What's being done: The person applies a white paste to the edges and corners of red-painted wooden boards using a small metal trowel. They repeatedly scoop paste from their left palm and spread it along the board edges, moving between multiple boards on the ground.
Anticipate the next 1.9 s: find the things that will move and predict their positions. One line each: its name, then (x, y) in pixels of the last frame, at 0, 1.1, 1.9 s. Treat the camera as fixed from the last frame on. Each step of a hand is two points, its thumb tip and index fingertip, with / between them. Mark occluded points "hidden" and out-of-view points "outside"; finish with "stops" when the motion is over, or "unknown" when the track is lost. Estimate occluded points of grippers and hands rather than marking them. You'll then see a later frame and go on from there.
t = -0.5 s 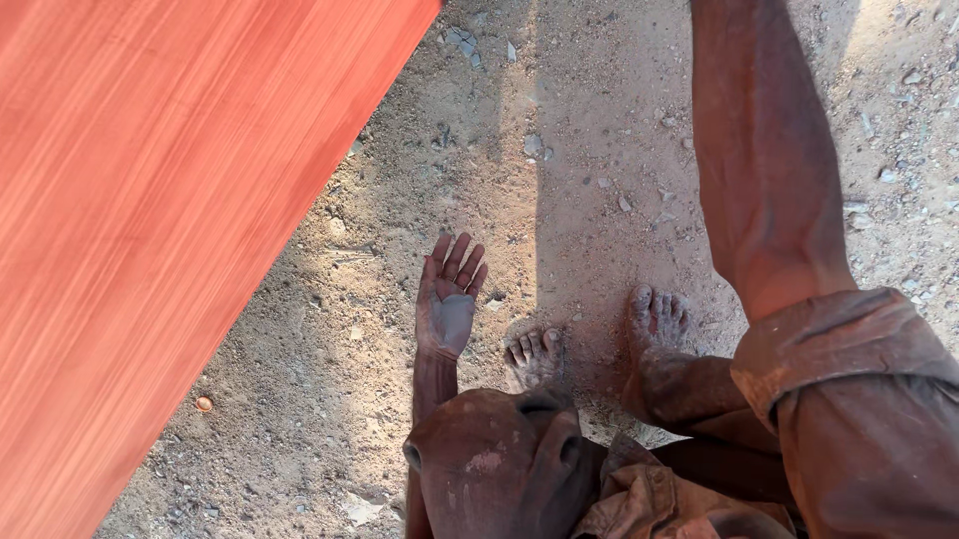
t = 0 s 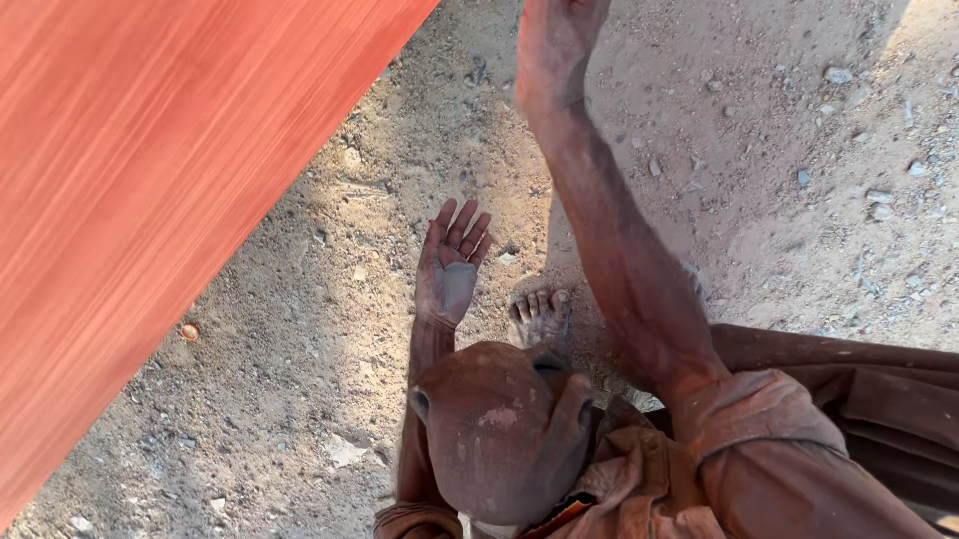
small flat metal trowel: hidden (400, 250) (503, 224)
left hand: (429, 225)/(453, 203) (325, 220)/(358, 173) (323, 256)/(354, 195)

